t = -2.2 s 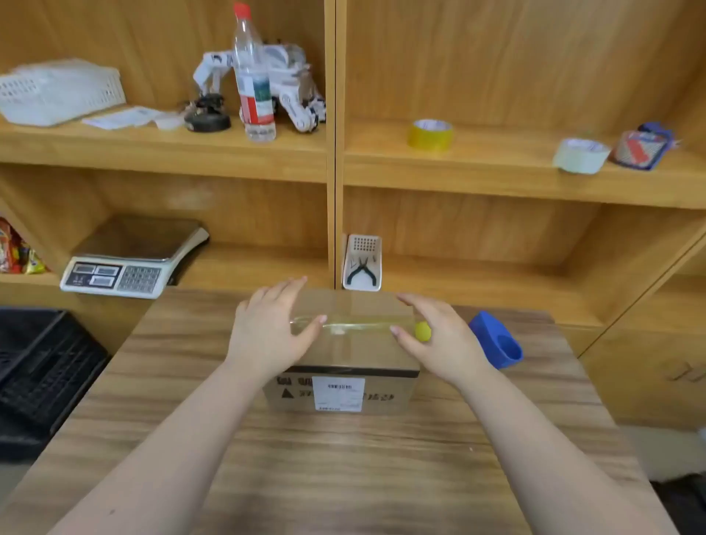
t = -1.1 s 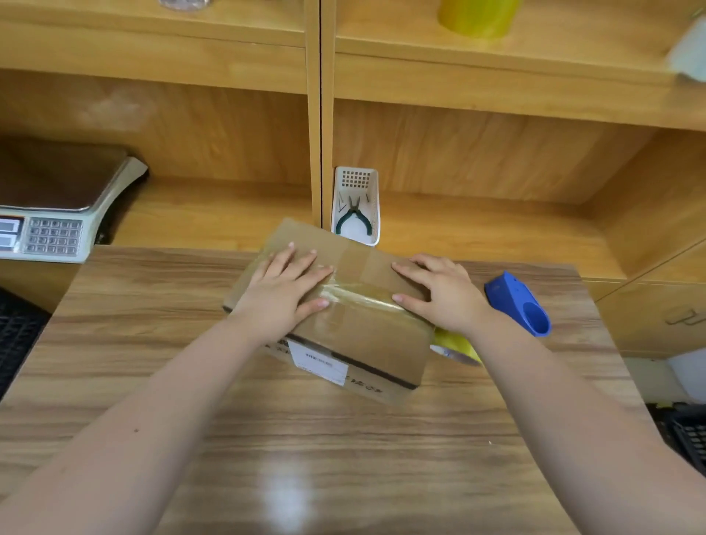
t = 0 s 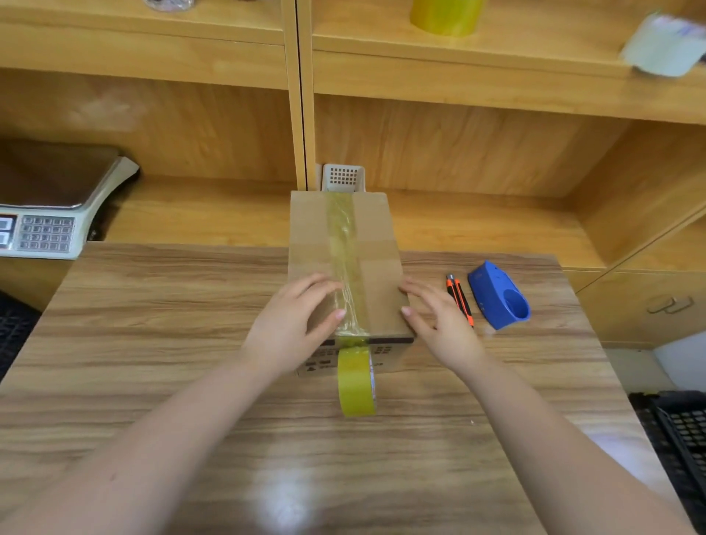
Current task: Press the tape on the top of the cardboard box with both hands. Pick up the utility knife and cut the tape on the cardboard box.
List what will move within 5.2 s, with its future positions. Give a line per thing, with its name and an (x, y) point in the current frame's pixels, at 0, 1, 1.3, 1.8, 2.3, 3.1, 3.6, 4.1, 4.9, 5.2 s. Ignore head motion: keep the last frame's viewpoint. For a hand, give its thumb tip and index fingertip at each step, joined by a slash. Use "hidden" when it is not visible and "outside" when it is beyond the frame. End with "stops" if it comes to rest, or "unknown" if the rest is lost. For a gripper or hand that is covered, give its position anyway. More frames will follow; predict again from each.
cardboard box: (346, 278) (346, 297) stops
yellow tape roll: (356, 382) (359, 386) (356, 386) (355, 388) (358, 392) (361, 425) (361, 423) (353, 417) (356, 426) (354, 429)
orange and black utility knife: (460, 300) (456, 336) (454, 362) (460, 327) (371, 276) (386, 268) (439, 367) (430, 382) (409, 382) (415, 382)
left hand: (342, 311)/(343, 282) (355, 402)/(343, 368) (351, 402)/(343, 372) (350, 397)/(342, 372) (362, 389)/(357, 385) (362, 400)/(359, 412) (362, 399)/(357, 406) (355, 407)/(348, 409) (355, 416)/(355, 408) (354, 416)/(355, 408)
right hand: (404, 307)/(401, 285) (454, 370)/(456, 355) (458, 386)/(466, 366) (448, 333)/(454, 325) (362, 285)/(365, 267) (384, 273)/(386, 254) (447, 384)/(433, 361) (433, 384)/(443, 385) (410, 389)/(451, 374) (416, 379)/(463, 366)

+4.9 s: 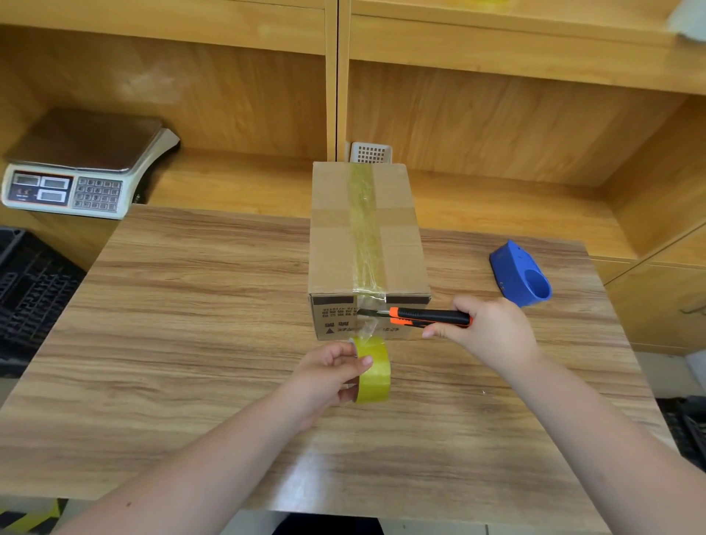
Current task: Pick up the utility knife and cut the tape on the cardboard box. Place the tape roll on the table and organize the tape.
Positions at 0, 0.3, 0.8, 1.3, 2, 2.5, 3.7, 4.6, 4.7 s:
yellow tape roll: (372, 370) (370, 372) (373, 373) (367, 369) (359, 368) (329, 392) (327, 395) (334, 394) (328, 395)
orange and black utility knife: (425, 318) (431, 318) (424, 318) (490, 339) (463, 372) (443, 399) stops
left hand: (371, 361)/(371, 356) (370, 361)/(371, 357) (372, 363)/(375, 358) (368, 365)/(370, 357) (365, 345)/(369, 352) (347, 417)/(332, 413) (366, 309)/(369, 265) (345, 412)/(338, 399) (343, 429)/(335, 412)
right hand: (425, 336)/(465, 329) (431, 329)/(477, 321) (427, 330)/(470, 320) (492, 351)/(523, 360) (465, 364)/(466, 389) (451, 391)/(452, 422) (381, 314)/(379, 269) (362, 408)/(362, 371) (349, 431)/(354, 383)

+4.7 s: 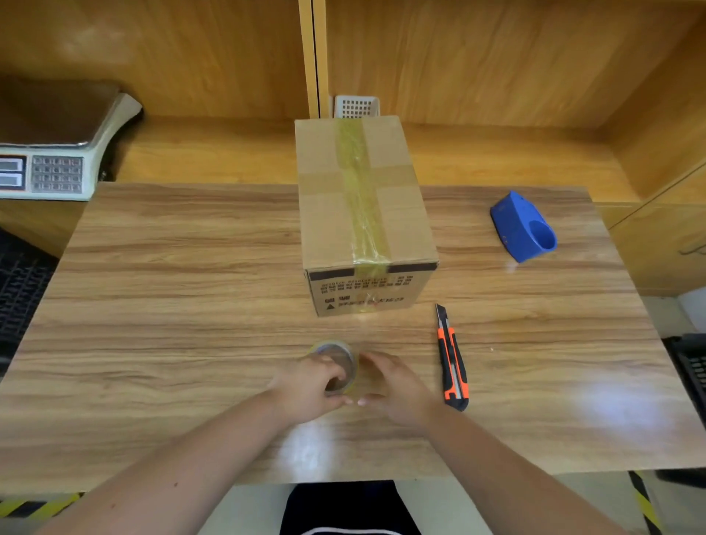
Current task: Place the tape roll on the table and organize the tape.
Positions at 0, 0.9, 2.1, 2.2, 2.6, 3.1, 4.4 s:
yellow tape roll: (333, 366) (349, 359) (375, 202) (370, 199) (386, 188) (411, 154) (374, 162)
left hand: (352, 399)/(343, 382) (354, 360)/(352, 356) (387, 233)/(370, 192) (389, 229)/(368, 186) (402, 182)/(391, 166) (429, 197)/(389, 103) (372, 75)/(368, 62)
right hand: (359, 400)/(360, 352) (364, 363)/(361, 347) (394, 174)/(388, 178) (391, 175)/(385, 174) (413, 121)/(403, 126) (428, 66)/(418, 66) (384, 65)/(374, 50)

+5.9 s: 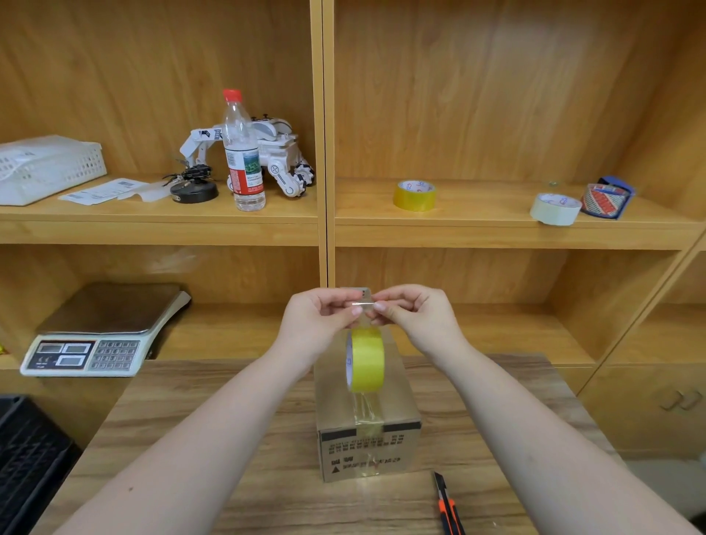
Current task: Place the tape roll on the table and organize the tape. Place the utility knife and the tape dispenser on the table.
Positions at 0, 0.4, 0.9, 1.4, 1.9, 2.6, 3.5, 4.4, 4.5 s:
yellow tape roll: (365, 360) (364, 357) (364, 345) (364, 328) (376, 312) (477, 325) (548, 385) stops
left hand: (357, 310)/(362, 295) (354, 309)/(361, 306) (351, 291)/(356, 291) (365, 307)/(346, 293) (376, 315)/(360, 278) (484, 334)/(485, 303) (539, 384)/(546, 390) (466, 430)/(469, 410) (460, 449)/(462, 427)
right hand: (373, 308)/(373, 300) (367, 310)/(367, 310) (364, 292)/(366, 295) (361, 276)/(363, 279) (382, 279)/(385, 285) (505, 320)/(490, 301) (566, 416)/(556, 404) (492, 461)/(487, 441) (482, 479)/(479, 459)

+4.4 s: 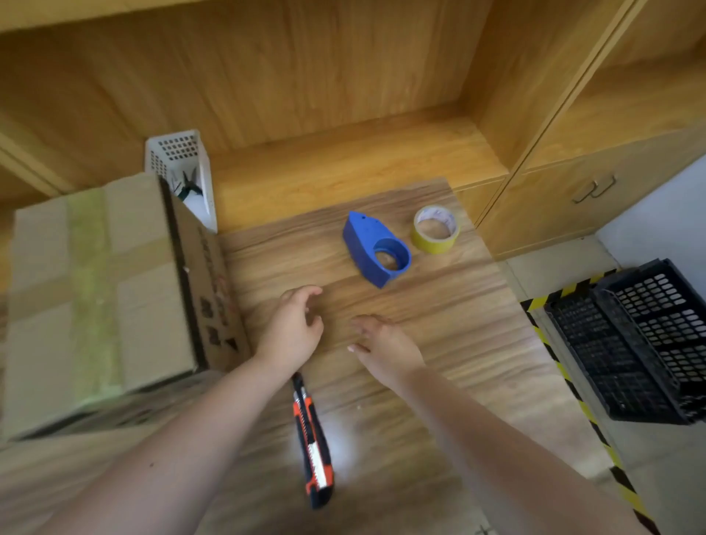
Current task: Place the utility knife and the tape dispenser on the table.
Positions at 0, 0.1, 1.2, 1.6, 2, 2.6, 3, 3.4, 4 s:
orange and black utility knife: (312, 443) (312, 443) (295, 390) (270, 332) (294, 291) (332, 252) (333, 257) stops
left hand: (316, 321)/(322, 293) (307, 348)/(313, 317) (293, 353)/(304, 362) (265, 289)/(279, 291) (286, 253)/(300, 256) (321, 237)/(323, 241) (327, 249)/(320, 246) stops
right hand: (350, 348)/(349, 323) (337, 373)/(338, 346) (304, 357)/(309, 380) (270, 298)/(266, 317) (301, 307)/(289, 282) (338, 289)/(345, 280) (337, 288)/(341, 267) (337, 291)/(343, 270) (337, 292)/(350, 264)

